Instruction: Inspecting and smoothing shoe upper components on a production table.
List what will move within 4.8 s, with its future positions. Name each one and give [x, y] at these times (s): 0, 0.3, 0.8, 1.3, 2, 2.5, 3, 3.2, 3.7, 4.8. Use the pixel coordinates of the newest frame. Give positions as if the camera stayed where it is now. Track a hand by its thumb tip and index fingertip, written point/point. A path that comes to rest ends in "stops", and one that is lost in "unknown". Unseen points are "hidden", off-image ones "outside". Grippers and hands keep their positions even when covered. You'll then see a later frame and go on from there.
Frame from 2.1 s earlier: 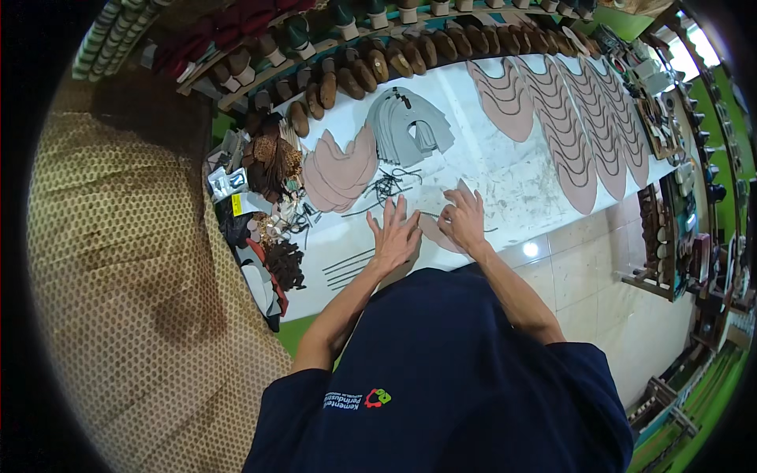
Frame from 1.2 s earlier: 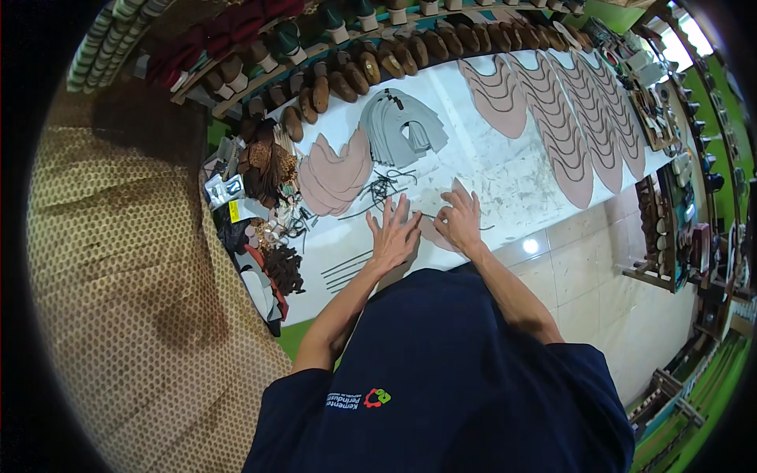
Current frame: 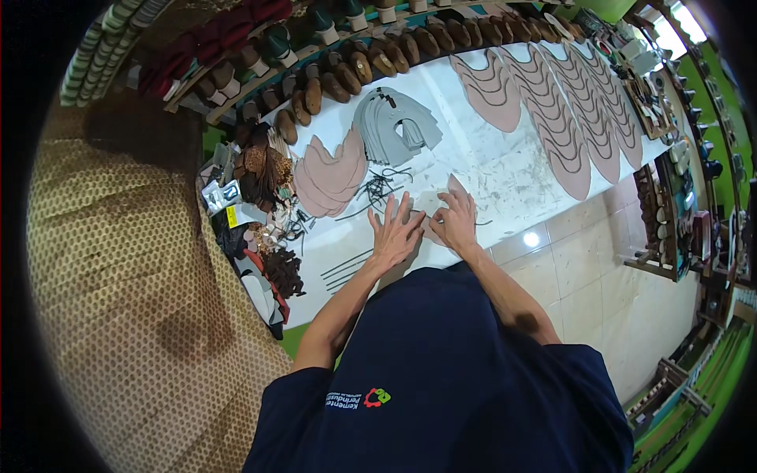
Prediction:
pink U-shaped shoe upper: [431, 234] [431, 236] [433, 235] [438, 235] [434, 236] [434, 236] [435, 236] [437, 236] [443, 238] [450, 238]
thin black trim strip: [428, 218] [428, 218] [434, 222] [437, 221] [435, 223] [435, 224] [436, 223] [437, 223] [442, 225] [447, 227]
right hand: [434, 221]/[438, 220] [433, 221]/[438, 221] [436, 225]/[440, 218] [445, 222]/[449, 220] [440, 230]/[444, 229] [441, 229]/[444, 228] [443, 227]/[444, 226] [443, 225]/[444, 225] [449, 229]/[450, 219] [458, 228]/[457, 220]

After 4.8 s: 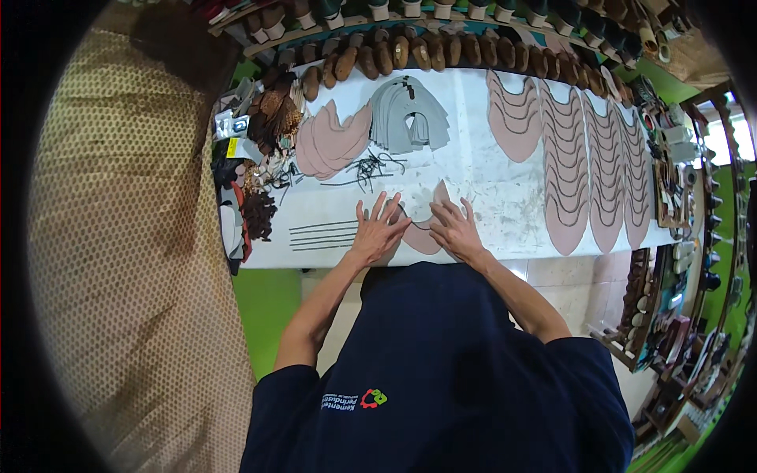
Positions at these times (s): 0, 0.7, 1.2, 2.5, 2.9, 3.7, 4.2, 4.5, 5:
pink U-shaped shoe upper: [421, 240] [422, 239] [424, 239] [428, 238] [429, 238] [431, 238] stops
thin black trim strip: [422, 228] [423, 225] [424, 223] [426, 222] [427, 222] [428, 221] [429, 219] stops
left hand: [401, 233]/[411, 220] [400, 236]/[413, 222] [403, 238]/[412, 221] [409, 241]/[420, 220] [410, 241]/[420, 220] [411, 242]/[421, 220] [418, 240]/[427, 220] [420, 242]/[428, 220] [427, 238]/[427, 220]
right hand: [432, 233]/[434, 226] [437, 229]/[439, 227] [437, 226]/[440, 225] [436, 223]/[437, 219] [437, 223]/[437, 218] [437, 222]/[437, 218] [437, 220]/[437, 217] [437, 219]/[438, 217] [449, 228]/[455, 222]

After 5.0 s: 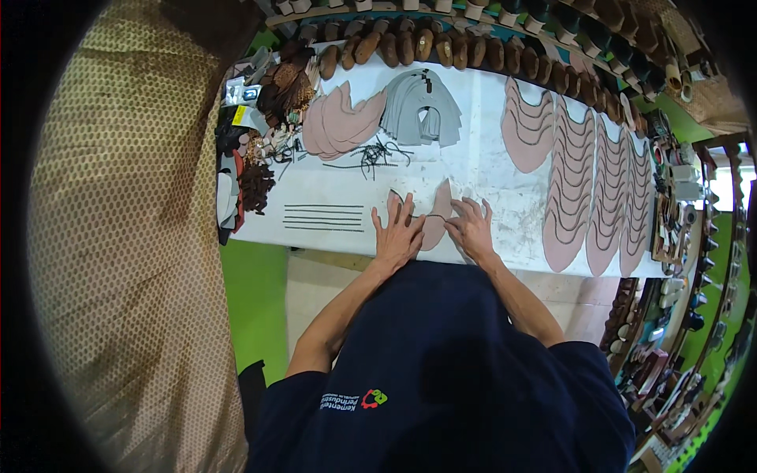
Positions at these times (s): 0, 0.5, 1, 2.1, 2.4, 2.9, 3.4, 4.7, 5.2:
right hand: [446, 227]/[452, 222] [461, 201]/[463, 198] [449, 214]/[449, 209] [449, 207]/[450, 205] [448, 206]/[449, 203] [447, 203]/[448, 202] [443, 201]/[443, 199] [440, 199]/[440, 195] [450, 204]/[449, 199]

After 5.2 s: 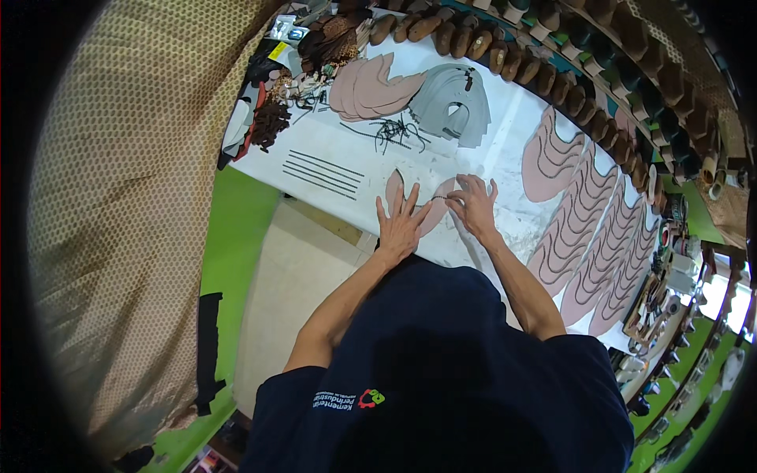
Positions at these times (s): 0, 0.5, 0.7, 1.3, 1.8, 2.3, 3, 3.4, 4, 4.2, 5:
thin black trim strip: [432, 199] [431, 200] [432, 198] [433, 196] [435, 191] [437, 190] [438, 188] stops
left hand: [415, 227]/[431, 201] [413, 225]/[430, 200] [414, 224]/[432, 202] [415, 223]/[433, 199] [418, 218]/[435, 194] [423, 217]/[435, 192] [427, 209]/[438, 188] [431, 208]/[438, 189] [430, 210]/[438, 189] [431, 210]/[438, 189] [431, 211]/[440, 178]
right hand: [449, 203]/[449, 198] [450, 197]/[451, 194] [448, 191]/[449, 189] [443, 187]/[445, 186] [442, 187]/[445, 186] [448, 185]/[451, 183] [447, 181]/[454, 182] [456, 179]/[455, 174] [450, 182]/[452, 179] stops

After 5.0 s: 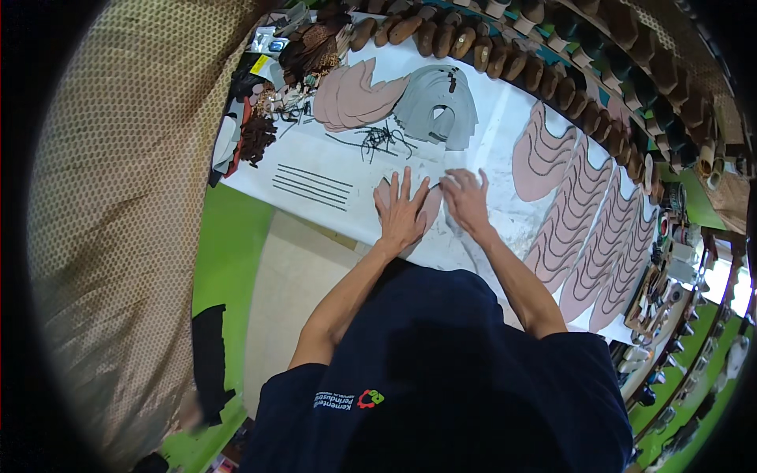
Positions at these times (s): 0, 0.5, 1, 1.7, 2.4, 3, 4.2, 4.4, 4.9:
pink U-shaped shoe upper: [429, 210] [407, 228] [405, 230] [395, 225] [398, 222] [431, 231] [521, 200] stops
thin black trim strip: [429, 189] [409, 212] [406, 213] [401, 209] [403, 206] [437, 216] [527, 186] stops
left hand: [423, 216]/[429, 183] [390, 231]/[393, 208] [392, 227]/[392, 205] [382, 208]/[384, 179] [383, 205]/[376, 186] [414, 197]/[411, 195] [496, 162]/[494, 159] stops
right hand: [445, 190]/[443, 181] [430, 213]/[424, 199] [422, 225]/[416, 212] [411, 219]/[413, 207] [431, 214]/[437, 216] [464, 230]/[467, 231] [539, 202]/[542, 202] stops

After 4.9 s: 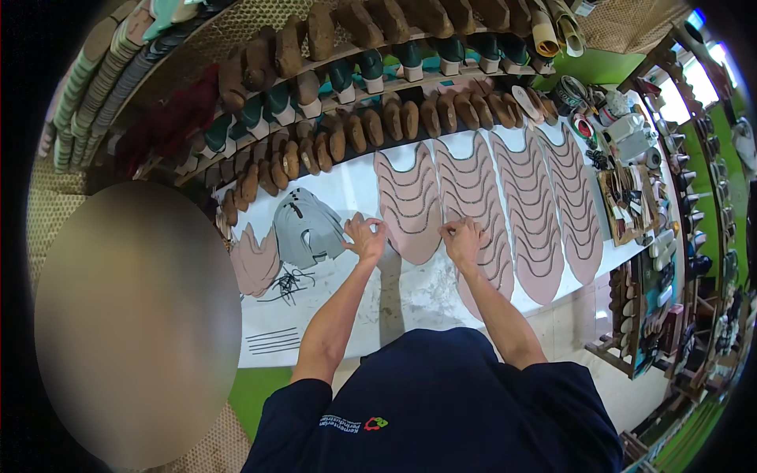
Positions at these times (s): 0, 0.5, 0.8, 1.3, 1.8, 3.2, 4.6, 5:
pink U-shaped shoe upper: [258, 260] [258, 260] [258, 260] [258, 260] [258, 260] [253, 262] [255, 280] [304, 307]
left hand: [385, 227]/[382, 227] [385, 227]/[382, 228] [386, 229]/[381, 227] [408, 250]/[402, 238] [378, 265]/[370, 251] [277, 296]/[271, 280] [283, 294]/[271, 275] [294, 315]/[283, 297]
right hand: [441, 230]/[445, 228] [442, 228]/[445, 227] [440, 230]/[448, 222] [424, 249]/[435, 222] [398, 248]/[402, 233] [269, 260]/[272, 257] [270, 258]/[277, 249] [330, 313]/[329, 308]

